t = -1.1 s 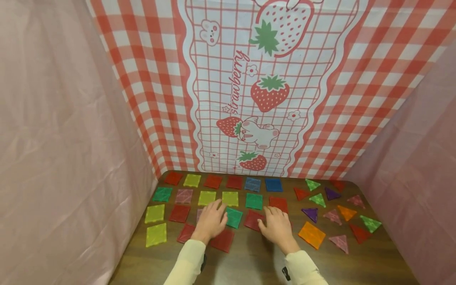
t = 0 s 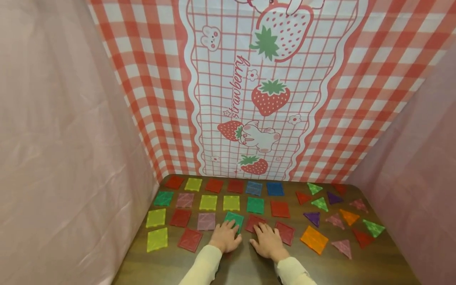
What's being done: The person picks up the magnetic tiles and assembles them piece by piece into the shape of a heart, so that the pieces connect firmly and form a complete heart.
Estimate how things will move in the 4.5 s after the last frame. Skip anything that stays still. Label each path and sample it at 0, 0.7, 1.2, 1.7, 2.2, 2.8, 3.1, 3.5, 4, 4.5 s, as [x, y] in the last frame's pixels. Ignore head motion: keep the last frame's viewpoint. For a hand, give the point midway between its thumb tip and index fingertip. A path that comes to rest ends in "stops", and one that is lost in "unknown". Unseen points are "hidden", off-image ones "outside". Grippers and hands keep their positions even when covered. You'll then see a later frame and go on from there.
left hand: [244, 229] [247, 230] [250, 232] [238, 223] [238, 214] [239, 215] [241, 216] [246, 221] [245, 226] [221, 215]

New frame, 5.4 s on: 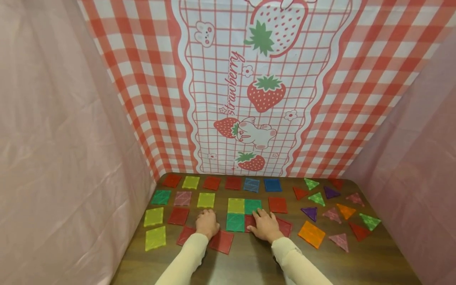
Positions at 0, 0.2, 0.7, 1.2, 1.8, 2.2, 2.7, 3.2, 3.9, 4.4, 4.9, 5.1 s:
yellow square magnetic tile: [206, 200] [206, 200] [206, 200] [206, 200] [206, 200] [206, 200] [209, 200] [209, 202] [216, 195] [220, 193] [224, 195] [227, 197]
left hand: [218, 217] [220, 216] [228, 211] [232, 209] [230, 208] [229, 206] [211, 200] [218, 209] [221, 196] [225, 194] [228, 194] [231, 196]

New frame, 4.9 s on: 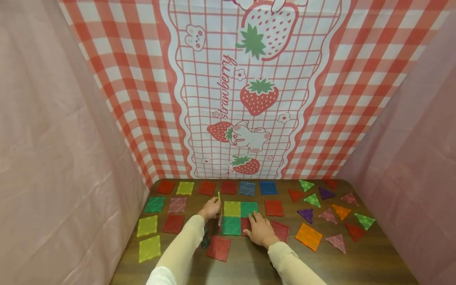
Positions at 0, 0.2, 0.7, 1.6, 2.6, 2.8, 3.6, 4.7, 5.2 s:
red square magnetic tile: [274, 208] [274, 208] [274, 208] [274, 208] [272, 206] [273, 206] [256, 192] [230, 196] [232, 196]
left hand: [224, 199] [226, 200] [228, 203] stops

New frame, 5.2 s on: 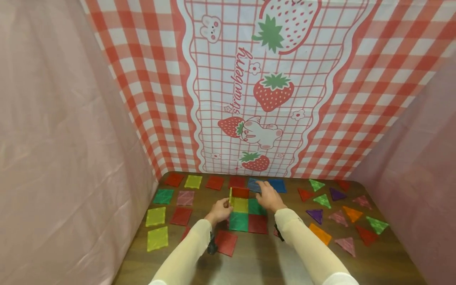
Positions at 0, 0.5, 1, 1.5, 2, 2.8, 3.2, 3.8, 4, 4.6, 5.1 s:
red square magnetic tile: [283, 232] [283, 232] [281, 228] [279, 230] [280, 212] [267, 192] [265, 191] [257, 195] stops
right hand: [260, 187] [283, 213] [286, 232] [284, 232] [282, 212] [270, 188] [267, 186] [265, 192] [264, 190] [282, 187] [310, 215]

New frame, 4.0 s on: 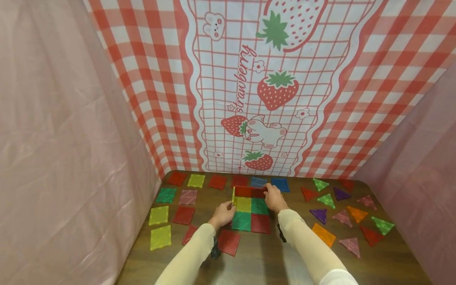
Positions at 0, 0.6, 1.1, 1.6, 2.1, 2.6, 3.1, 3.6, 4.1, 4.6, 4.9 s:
orange square magnetic tile: [324, 235] [324, 235] [324, 235] [326, 243] [323, 242] [314, 238] [297, 208] [283, 203] [280, 206] [272, 202] [272, 201]
right hand: [268, 190] [286, 187] [315, 215] [321, 238] [319, 238] [313, 232] [295, 207] [285, 200] [281, 204] [276, 204] [274, 206]

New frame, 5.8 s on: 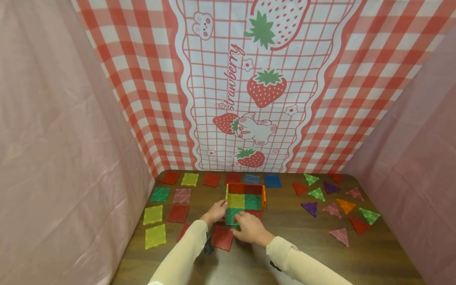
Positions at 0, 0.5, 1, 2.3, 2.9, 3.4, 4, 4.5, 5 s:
green square magnetic tile: [233, 216] [233, 216] [233, 216] [233, 216] [233, 216] [233, 216] [238, 217] [244, 213] [242, 214]
red square magnetic tile: [256, 215] [256, 215] [256, 215] [256, 215] [256, 215] [256, 215] [256, 222] stops
yellow square magnetic tile: [237, 201] [237, 201] [237, 201] [237, 201] [237, 201] [237, 201] [242, 203] [254, 202] [253, 202]
green square magnetic tile: [253, 202] [253, 202] [253, 202] [253, 202] [253, 202] [253, 202] [259, 206] [266, 212] [266, 212]
pink square magnetic tile: hidden hidden hidden hidden hidden hidden [228, 208] [237, 200] [236, 201]
yellow square magnetic tile: [227, 193] [227, 193] [227, 193] [227, 193] [227, 193] [227, 193] [233, 193] [247, 190] [247, 191]
red square magnetic tile: [237, 188] [237, 188] [237, 188] [237, 188] [237, 188] [237, 188] [244, 190] [260, 191] [260, 191]
red square magnetic tile: [254, 189] [254, 189] [254, 189] [254, 189] [254, 189] [254, 189] [260, 194] [274, 201] [273, 201]
orange square magnetic tile: [264, 197] [264, 197] [264, 197] [264, 197] [264, 197] [264, 194] [270, 200] [276, 214] [275, 216]
red square magnetic tile: [222, 237] [221, 237] [221, 238] [273, 215] [266, 213] [266, 215] [268, 219] [266, 228] [266, 229]
left hand: [231, 201] [232, 201] [232, 201] [232, 201] [232, 201] [232, 200] [234, 208] [240, 200] [213, 201]
right hand: [238, 227] [225, 241] [227, 242] [275, 214] [269, 213] [268, 192] [270, 193] [284, 204] [283, 204]

